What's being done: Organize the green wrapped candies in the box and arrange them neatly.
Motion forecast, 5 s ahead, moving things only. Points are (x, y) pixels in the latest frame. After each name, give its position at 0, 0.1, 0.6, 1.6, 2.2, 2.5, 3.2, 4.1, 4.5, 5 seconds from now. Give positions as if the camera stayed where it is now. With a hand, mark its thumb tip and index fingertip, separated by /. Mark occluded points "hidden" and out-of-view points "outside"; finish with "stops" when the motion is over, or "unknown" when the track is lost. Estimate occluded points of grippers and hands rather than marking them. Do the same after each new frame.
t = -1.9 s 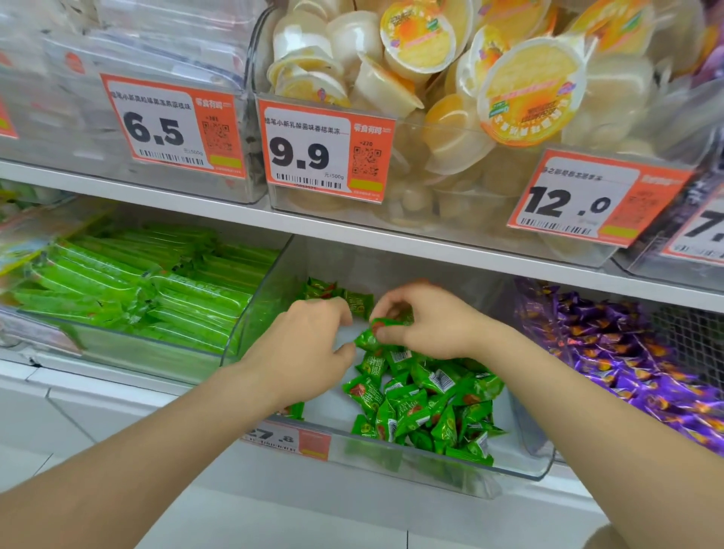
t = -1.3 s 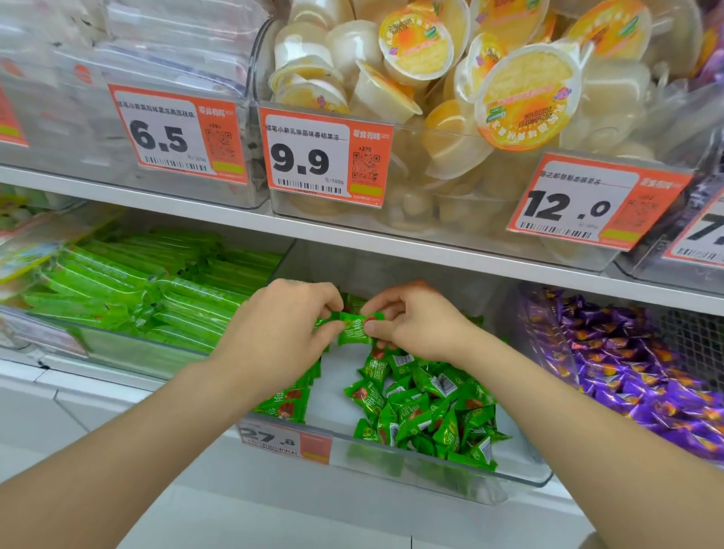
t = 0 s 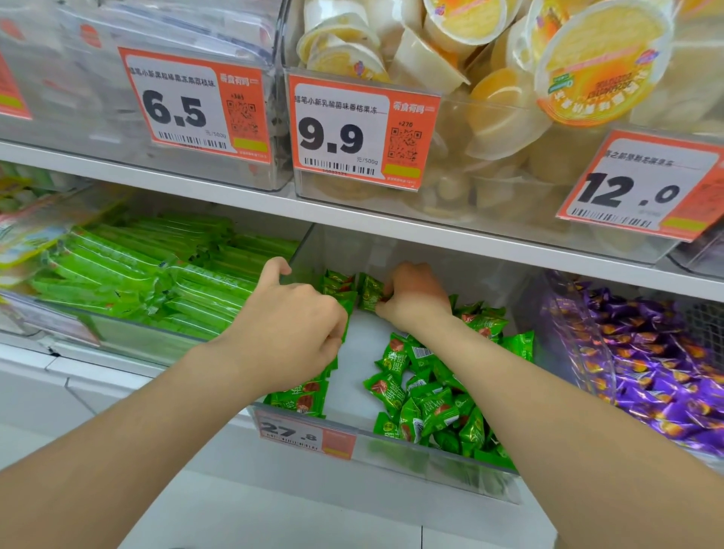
green wrapped candy: hidden hidden hidden (389, 311) (370, 310) stops
green wrapped candy: hidden hidden hidden (418, 354) (418, 354) (415, 356) (389, 316) (374, 324) (366, 320) (375, 322)
green wrapped candy: hidden hidden hidden hidden hidden hidden hidden (414, 364) (414, 364) (394, 358)
left hand: (336, 327)/(324, 333) (336, 327)/(324, 333) (354, 335)/(350, 335) (360, 301)/(363, 293) (366, 338)/(358, 316) (357, 335)/(363, 339) (392, 343)/(386, 294) (362, 374)/(336, 354) (359, 368)/(339, 354) (366, 368)/(367, 350)
right hand: (383, 304)/(389, 292) (378, 301)/(387, 286) (387, 315)/(382, 307) (388, 308)/(390, 299) (371, 314)/(377, 299) (391, 345)/(405, 325) (381, 300)/(389, 298) (384, 333)/(381, 314) (373, 328)/(371, 312) (396, 364)/(398, 342)

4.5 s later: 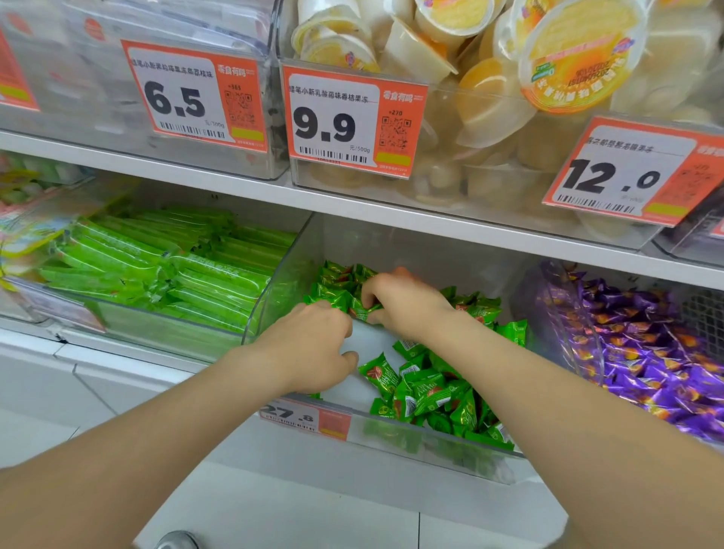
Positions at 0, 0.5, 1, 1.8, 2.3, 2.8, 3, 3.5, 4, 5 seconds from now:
green wrapped candy: (409, 350) (390, 345) (382, 350) (377, 317) (364, 313) stops
green wrapped candy: (380, 374) (380, 374) (380, 374) (380, 374) (380, 374) (380, 374) (372, 374) (365, 310) (363, 328) (363, 333)
left hand: (356, 354)/(337, 341) (363, 354)/(364, 337) (356, 339)/(365, 321) (370, 298)/(373, 291) (346, 357)/(334, 339) (358, 350)/(355, 337) (352, 341)/(359, 334) (348, 304)/(349, 303) (341, 356)/(320, 352) (337, 341)/(347, 339)
right hand: (371, 317)/(368, 301) (392, 351)/(394, 330) (380, 352)/(392, 344) (381, 314)/(379, 301) (373, 316)/(371, 307) (376, 335)/(382, 330) (373, 391)/(365, 353) (366, 321)/(365, 303) (362, 342)/(365, 321) (386, 340)/(377, 337)

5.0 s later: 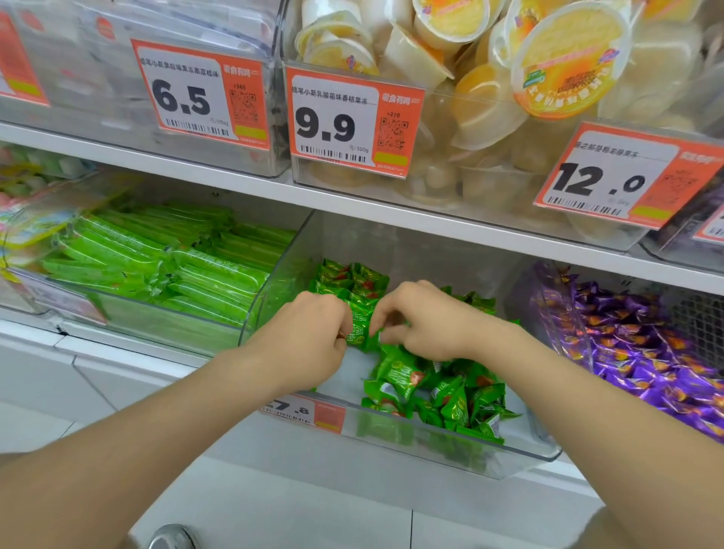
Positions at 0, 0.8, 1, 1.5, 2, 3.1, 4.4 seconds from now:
green wrapped candy: hidden (365, 315) (353, 308) (345, 338) (364, 301) (353, 327) (346, 317)
left hand: (333, 337)/(344, 335) (363, 305)/(359, 308) (355, 306)/(353, 294) (315, 304)/(312, 291) (331, 304)/(354, 289) (293, 319)/(315, 306) (323, 306)/(334, 281)
right hand: (382, 337)/(373, 334) (371, 313)/(370, 303) (378, 299)/(373, 298) (340, 367)/(353, 328) (376, 303)/(364, 302) (345, 343)/(361, 329) (353, 316)/(356, 310)

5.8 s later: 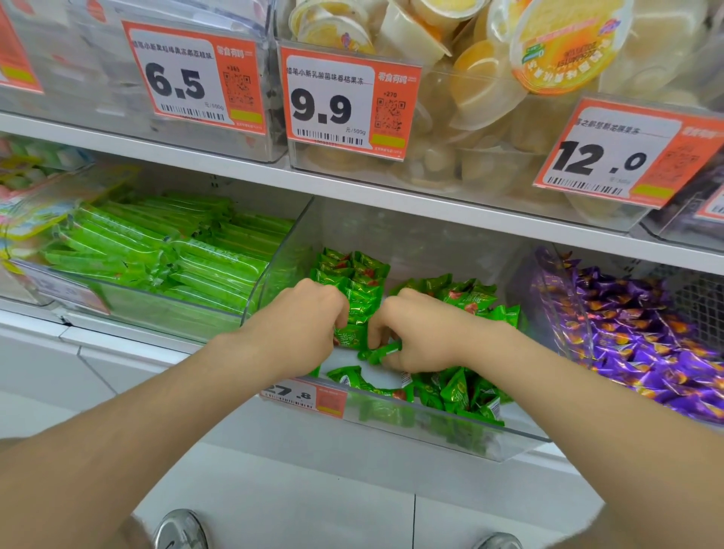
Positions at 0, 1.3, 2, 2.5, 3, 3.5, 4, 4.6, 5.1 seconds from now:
green wrapped candy: (380, 352) (351, 342) (346, 345) (346, 345) (346, 345) (346, 345) hidden hidden hidden
green wrapped candy: (348, 377) (348, 377) (341, 373) (360, 333) (353, 309) (352, 362) (338, 363) stops
green wrapped candy: hidden hidden hidden (386, 397) (386, 397) (386, 397) (386, 397) (378, 380) (362, 302)
left hand: (322, 319)/(344, 321) (298, 333)/(311, 327) (322, 332)/(318, 349) (364, 352)/(370, 316) (357, 314)/(354, 296) (337, 326)/(341, 317) (316, 343)/(313, 356) (336, 337)/(337, 349) (355, 313)/(350, 306)
right hand: (385, 362)/(372, 346) (362, 349)/(368, 342) (336, 386)/(369, 377) (375, 340)/(375, 332) (355, 322)/(357, 302) (364, 367)/(365, 351) (346, 362)/(361, 340) (392, 396)/(379, 369) (368, 309)/(362, 270)

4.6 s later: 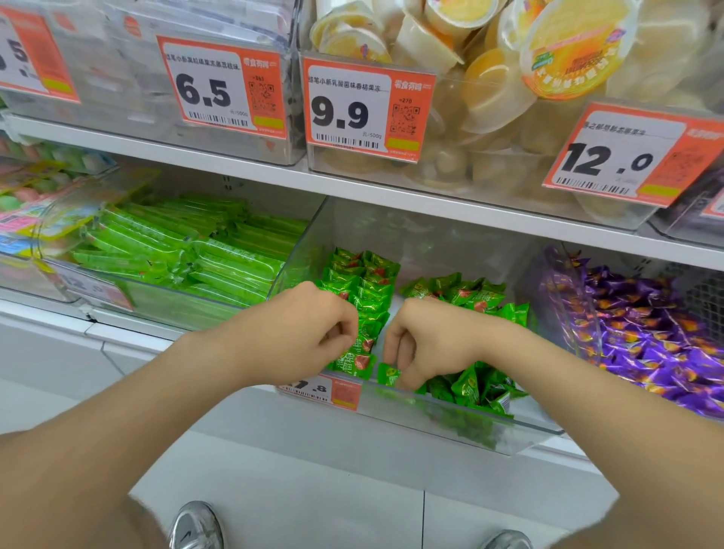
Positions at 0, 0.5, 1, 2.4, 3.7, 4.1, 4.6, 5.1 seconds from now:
green wrapped candy: (390, 375) (376, 299) (377, 329) (361, 369) (361, 369) hidden hidden hidden
green wrapped candy: hidden hidden hidden (411, 329) (375, 310) (365, 365) stops
left hand: (350, 332)/(351, 344) (369, 309)/(364, 302) (356, 314)/(355, 314) (351, 332)/(361, 335) (358, 291)/(349, 292) (332, 319)/(343, 321) (344, 339)/(355, 341) (368, 349)/(375, 351)
right hand: (404, 391)/(391, 364) (382, 305)/(376, 268) (393, 326)/(395, 319) (418, 332)/(421, 326) (382, 308)/(375, 297) (386, 379)/(377, 363) (380, 353)/(375, 349) (452, 367)/(446, 360)

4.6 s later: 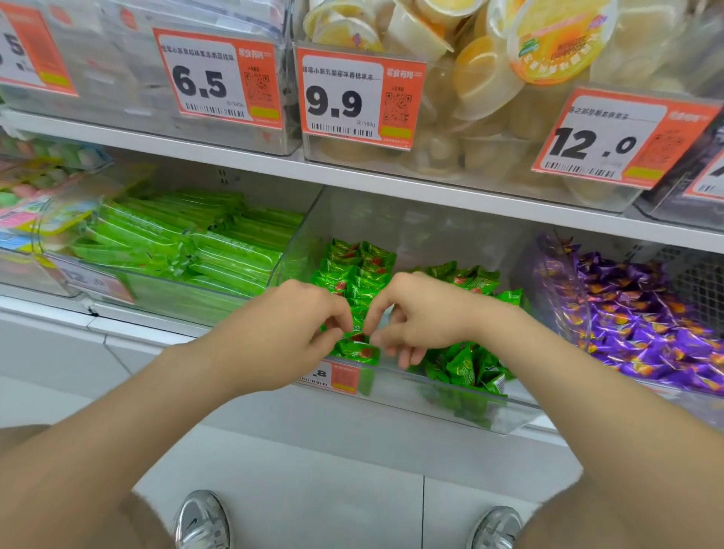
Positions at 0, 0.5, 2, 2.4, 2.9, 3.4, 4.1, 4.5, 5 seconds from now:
green wrapped candy: hidden (451, 352) (389, 329) (375, 360) (397, 368) stops
pile of green wrapped candies: (464, 351) (464, 351) (464, 351) (464, 351) (464, 351) (464, 351) (466, 332) (476, 330) (471, 327)
left hand: (342, 325)/(354, 327) (366, 334)/(373, 336) (382, 325)/(384, 314) (342, 311)/(360, 320) (326, 331)/(357, 348) (355, 347)/(314, 355) (400, 323)/(406, 287) (404, 335)/(400, 312) (410, 306)/(407, 313)
right hand: (377, 339)/(373, 335) (448, 351)/(442, 345) (398, 326)/(401, 317) (373, 362)/(364, 360) (387, 343)/(389, 354) (380, 357)/(374, 353) (401, 314)/(405, 270) (447, 323)/(439, 305) (421, 303)/(426, 289)

